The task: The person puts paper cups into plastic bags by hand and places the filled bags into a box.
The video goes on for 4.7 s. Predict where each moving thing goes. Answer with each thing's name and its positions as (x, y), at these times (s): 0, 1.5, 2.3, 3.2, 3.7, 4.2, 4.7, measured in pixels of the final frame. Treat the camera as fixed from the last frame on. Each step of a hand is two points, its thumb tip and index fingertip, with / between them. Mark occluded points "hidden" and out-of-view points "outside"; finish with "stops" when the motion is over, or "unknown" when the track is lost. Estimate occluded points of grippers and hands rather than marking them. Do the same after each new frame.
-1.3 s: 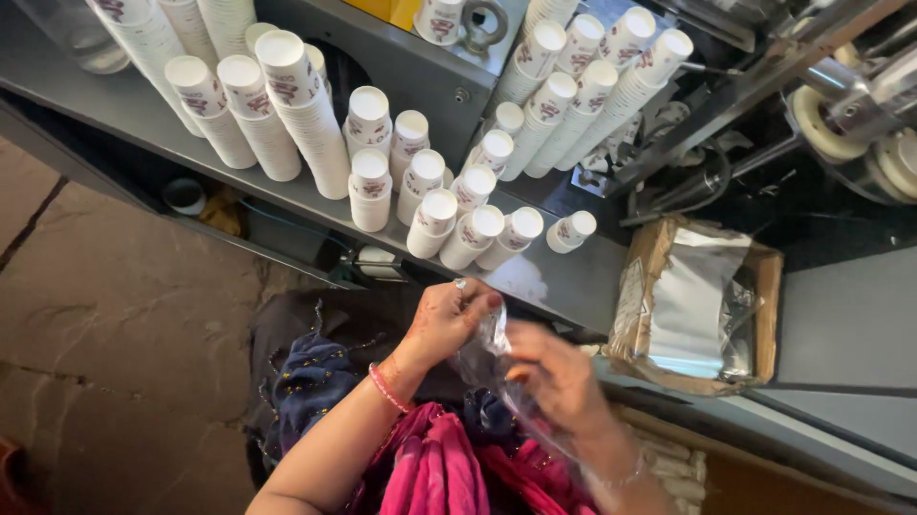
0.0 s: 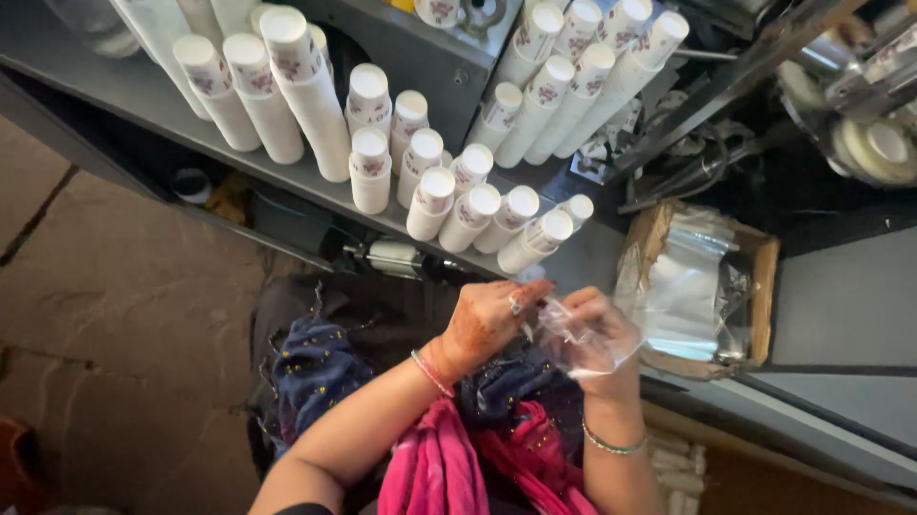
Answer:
clear plastic bag: (576, 336) (528, 367) hidden hidden hidden hidden hidden
stack of paper cups: (534, 242) (529, 383) hidden hidden hidden hidden hidden
clear plastic bag: hidden hidden hidden (533, 290) (545, 350) (553, 365) (563, 277)
left hand: (533, 302)/(548, 284) (545, 321)/(549, 317) (471, 267)/(472, 258) (511, 287)/(521, 285) (517, 292)/(521, 294) (541, 325)/(520, 333) (529, 257)/(536, 252)
right hand: (561, 328)/(562, 320) (567, 322)/(564, 319) (542, 219)/(542, 192) (551, 304)/(558, 288) (576, 318)/(554, 317) (542, 338)/(546, 336) (591, 239)/(591, 241)

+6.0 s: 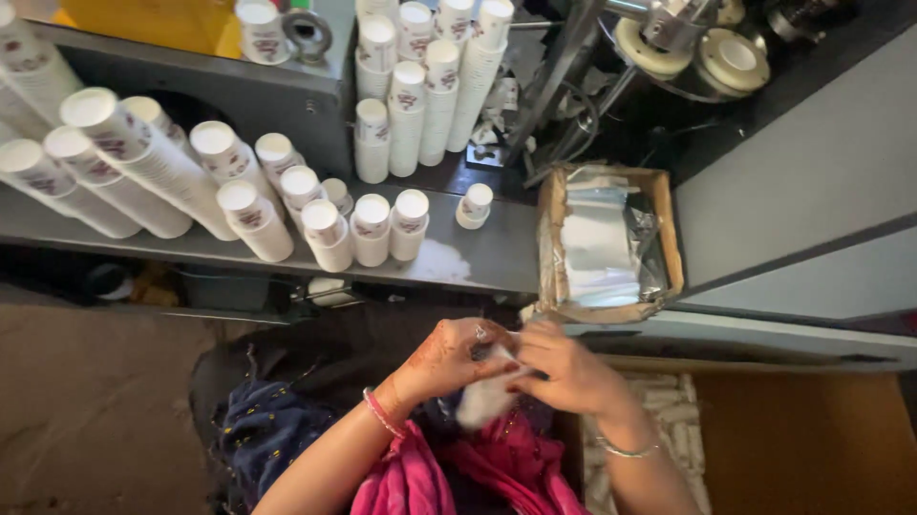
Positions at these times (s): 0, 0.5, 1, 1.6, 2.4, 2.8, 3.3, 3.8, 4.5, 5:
clear plastic bag: hidden hidden (556, 294) (479, 322) (452, 359) (475, 315) (446, 231) (447, 371) hidden hidden
stack of paper cups: (408, 225) (408, 225) (408, 225) (408, 225) (408, 225) (408, 225) (432, 268) (448, 386) hidden hidden
stack of paper cups: (371, 229) (371, 229) (371, 229) (371, 229) (371, 229) (371, 229) (371, 229) (371, 229) (371, 229) (363, 247)
left hand: (511, 364)/(510, 343) (480, 314)/(485, 310) (508, 285)/(502, 261) (419, 292)/(433, 292) (429, 304)/(436, 320) (456, 328)/(447, 333) (401, 288)/(402, 285) (430, 292)/(432, 284) (345, 281)/(339, 271) (357, 268)/(338, 259)
right hand: (515, 385)/(535, 366) (579, 223)/(590, 201) (565, 283)/(557, 274) (523, 310)/(514, 307) (478, 294)/(472, 302) (448, 285)/(454, 287) (446, 265)/(435, 251) (452, 310)/(448, 312) (558, 322)/(560, 308) (386, 250)/(389, 226)

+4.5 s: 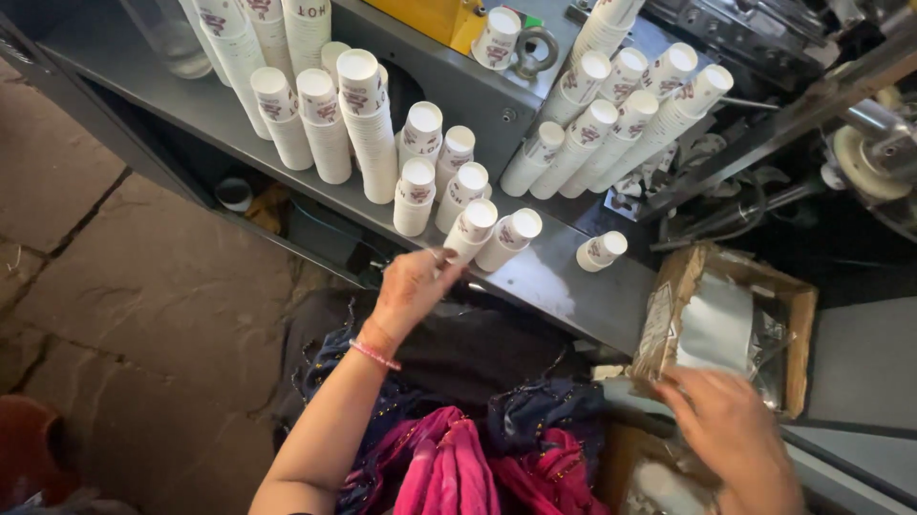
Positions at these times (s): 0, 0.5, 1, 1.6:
stack of paper cups: (509, 239) (512, 249) (527, 244) (527, 244)
stack of paper cups: (468, 232) (484, 229) (496, 232) (496, 232)
stack of paper cups: (461, 195) (461, 195) (462, 195) (566, 223)
left hand: (467, 270)/(461, 258) (475, 260)/(460, 246) (472, 271)/(457, 259) (501, 291)/(479, 284)
right hand: (662, 391)/(668, 378) (521, 257)/(535, 236) (472, 190)/(482, 169) (586, 222)/(592, 211)

